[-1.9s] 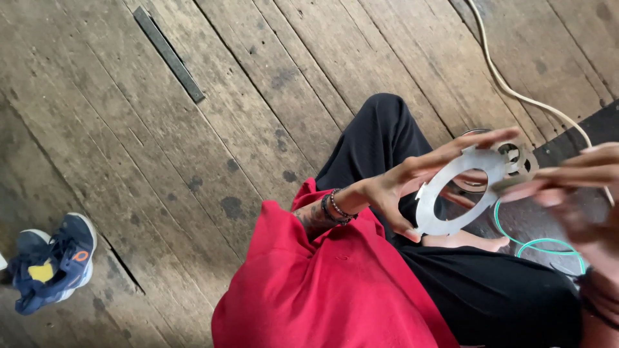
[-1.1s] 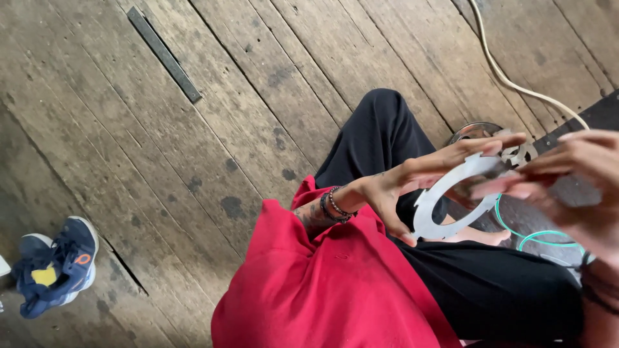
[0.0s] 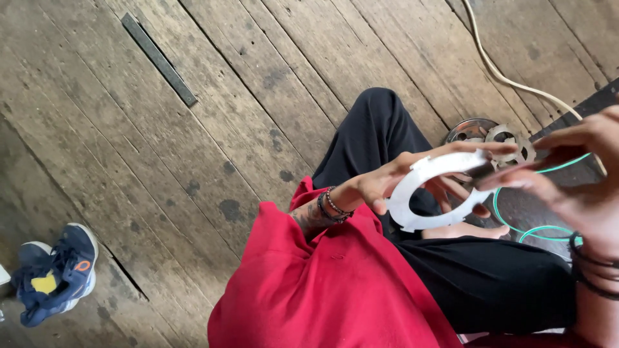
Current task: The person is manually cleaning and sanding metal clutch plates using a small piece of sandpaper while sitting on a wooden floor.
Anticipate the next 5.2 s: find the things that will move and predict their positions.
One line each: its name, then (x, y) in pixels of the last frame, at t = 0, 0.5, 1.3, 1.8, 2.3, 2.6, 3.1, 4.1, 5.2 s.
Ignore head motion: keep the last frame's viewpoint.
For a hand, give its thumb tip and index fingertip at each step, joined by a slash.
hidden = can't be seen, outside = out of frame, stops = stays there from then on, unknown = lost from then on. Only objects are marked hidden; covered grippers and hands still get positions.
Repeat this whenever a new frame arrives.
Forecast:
metal clutch plate ring with tabs: (441, 190) (437, 191) (510, 198) (544, 237) (551, 225) (531, 217) (535, 227) (518, 233) (555, 263)
red-handled wire brush: (546, 160) (524, 168) outside (605, 269) (578, 252) (581, 247) (603, 239) (598, 244) (611, 303)
left hand: (385, 215)/(476, 164) (385, 213)/(482, 163) (481, 190)/(539, 183) (527, 218)/(554, 208) (523, 211)/(567, 212) (527, 233)/(557, 223) (510, 254)/(554, 225) (494, 266)/(549, 231) (566, 223)/(558, 237)
right hand: (498, 175)/(543, 146) (455, 185)/(504, 161) outside/(615, 216) (589, 260)/(607, 254) (558, 249)/(571, 233) (567, 239)/(575, 232) (566, 232)/(571, 218) (563, 233)/(559, 223) (568, 281)/(599, 297)

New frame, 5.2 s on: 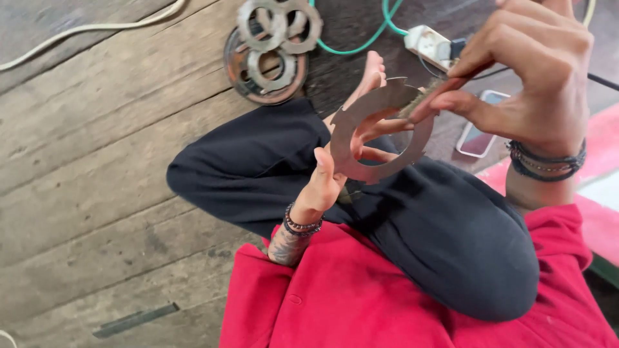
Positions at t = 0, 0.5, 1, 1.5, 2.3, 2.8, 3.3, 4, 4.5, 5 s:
metal clutch plate ring with tabs: (382, 131) (397, 135) (385, 135) (366, 144) (340, 118) (345, 162) (332, 162) (326, 148) (354, 140) (379, 174)
red-handled wire brush: (469, 68) (503, 112) (500, 114) (490, 93) (527, 71) (440, 143) (450, 144) (454, 149) (427, 212) (421, 230)
left hand: (316, 144)/(371, 70) (332, 149)/(385, 95) (323, 146)/(363, 91) (312, 155)/(337, 94) (268, 173)/(285, 65) (315, 230)/(303, 89) (333, 228)/(304, 89) (312, 185)/(282, 80) (316, 145)/(322, 68) (408, 239)/(338, 147)
right hand: (421, 102)/(454, 81) (445, 141)/(486, 124) (447, 136)/(495, 127) (419, 131)/(471, 123) (450, 85)/(429, 56) (408, 144)/(389, 126) (432, 147)/(413, 120) (424, 192)/(391, 189) (411, 222)/(383, 217) (409, 236)/(378, 228)

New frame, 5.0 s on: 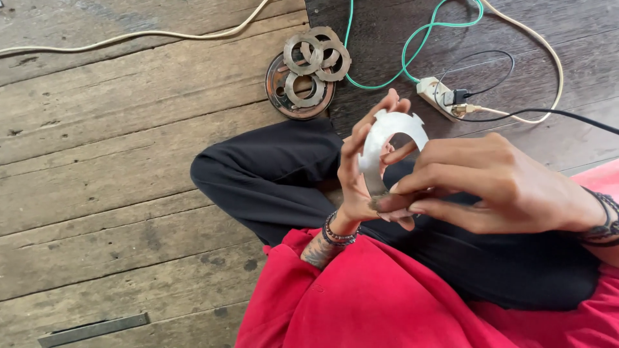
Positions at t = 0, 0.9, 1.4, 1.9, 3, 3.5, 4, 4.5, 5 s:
metal clutch plate ring with tabs: (397, 159) (407, 169) (406, 174) (405, 172) (378, 155) (375, 160) (397, 172) (398, 190) (396, 183)
red-handled wire brush: (430, 195) (454, 161) (450, 162) (439, 171) (425, 171) (451, 137) (438, 134) (447, 152) (448, 127)
left hand: (413, 225)/(372, 128) (407, 232)/(401, 126) (395, 234)/(398, 140) (387, 229)/(417, 147) (404, 214)/(365, 119) (383, 226)/(357, 122) (406, 235)/(402, 147) (372, 245)/(417, 170) (386, 220)/(414, 183)
right hand: (419, 205)/(397, 191) (427, 170)/(416, 150) (422, 174)/(412, 160) (417, 183)/(407, 168) (410, 163)/(397, 125) (429, 156)/(421, 118) (418, 157)/(411, 125) (420, 155)/(408, 145) (407, 193)/(387, 191)

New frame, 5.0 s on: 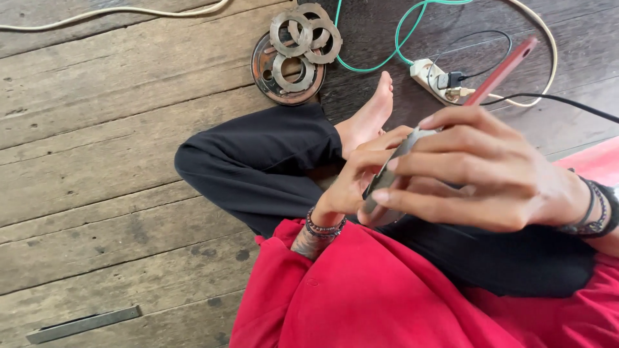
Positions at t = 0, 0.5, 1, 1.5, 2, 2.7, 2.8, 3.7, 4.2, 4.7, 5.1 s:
metal clutch plate ring with tabs: (397, 176) (400, 175) (395, 160) (356, 133) (332, 150) (348, 162) (336, 155) (354, 159) (366, 169) (385, 175) (381, 171)
red-handled wire brush: (457, 118) (464, 106) (425, 159) (421, 179) (424, 136) (430, 140) (431, 158) (441, 148) (439, 136) (444, 140) (439, 140)
left hand: (386, 215)/(415, 176) (364, 226)/(412, 175) (381, 217)/(402, 120) (365, 202)/(332, 89) (360, 217)/(295, 116) (367, 201)/(313, 127) (363, 221)/(303, 118) (355, 213)/(342, 110) (361, 189)/(381, 116) (383, 235)/(379, 127) (386, 235)/(375, 127)
right hand: (409, 188)/(390, 186) (420, 161)/(397, 155) (418, 167)/(387, 163) (407, 190)/(383, 177) (411, 157)/(395, 138) (416, 156)/(404, 133) (415, 162)/(399, 141) (427, 155)/(406, 144) (424, 131)/(413, 122) (418, 142)/(412, 118) (415, 137)/(408, 124)

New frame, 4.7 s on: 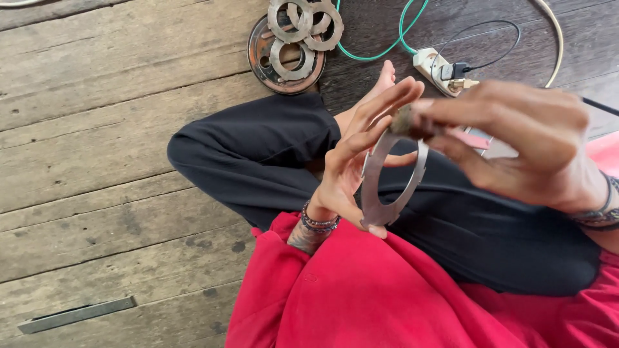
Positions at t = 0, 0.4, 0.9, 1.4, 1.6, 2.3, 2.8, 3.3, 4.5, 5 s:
metal clutch plate ring with tabs: (395, 172) (390, 167) (405, 165) (396, 163) (400, 168) (395, 169) (394, 167) (392, 170) (384, 164) (414, 180)
red-handled wire brush: (459, 135) (453, 134) (462, 112) (442, 98) (462, 79) (459, 95) (476, 85) (479, 110) (451, 141) (458, 122)
left hand: (390, 234)/(391, 121) (392, 232)/(387, 121) (399, 231)/(410, 112) (374, 224)/(417, 121) (374, 224)/(419, 127) (374, 209)/(419, 138) (369, 206)/(425, 139) (342, 223)/(421, 145) (387, 233)/(371, 113) (414, 253)/(411, 133)
right hand: (431, 135)/(426, 111) (427, 130)/(421, 117) (428, 117)/(414, 120) (388, 181)/(378, 171) (395, 160)/(388, 156) (398, 171)/(380, 175) (415, 166)/(392, 166) (413, 164)/(390, 169) (437, 143)/(455, 89) (426, 128)/(446, 100)

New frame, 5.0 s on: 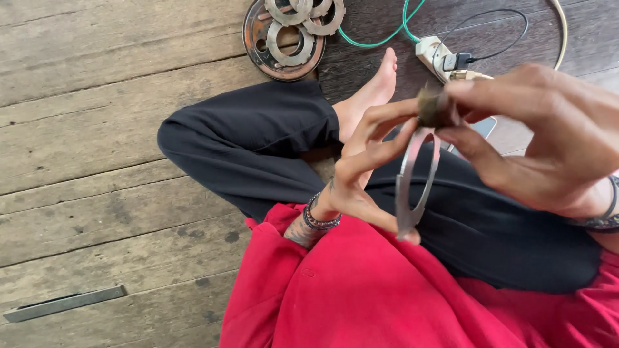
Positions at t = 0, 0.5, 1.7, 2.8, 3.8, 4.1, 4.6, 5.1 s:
metal clutch plate ring with tabs: (419, 174) (414, 170) (397, 148) (354, 151) (360, 146) (374, 149) (385, 129) (385, 137)
red-handled wire brush: (469, 114) (496, 75) (446, 120) (459, 122) (466, 148) (497, 135) (479, 94) (493, 123)
left hand: (415, 248)/(418, 126) (400, 249)/(421, 144) (393, 152)/(404, 102) (363, 197)/(322, 106) (354, 216)/(342, 94) (404, 179)/(366, 98) (383, 185)/(382, 77) (386, 191)/(398, 82)
right hand: (433, 120)/(457, 90) (449, 130)/(444, 136) (386, 186)/(375, 185) (431, 136)/(418, 117) (433, 157)/(414, 140) (434, 155)/(413, 146) (443, 106)/(438, 87) (436, 128)/(428, 115)

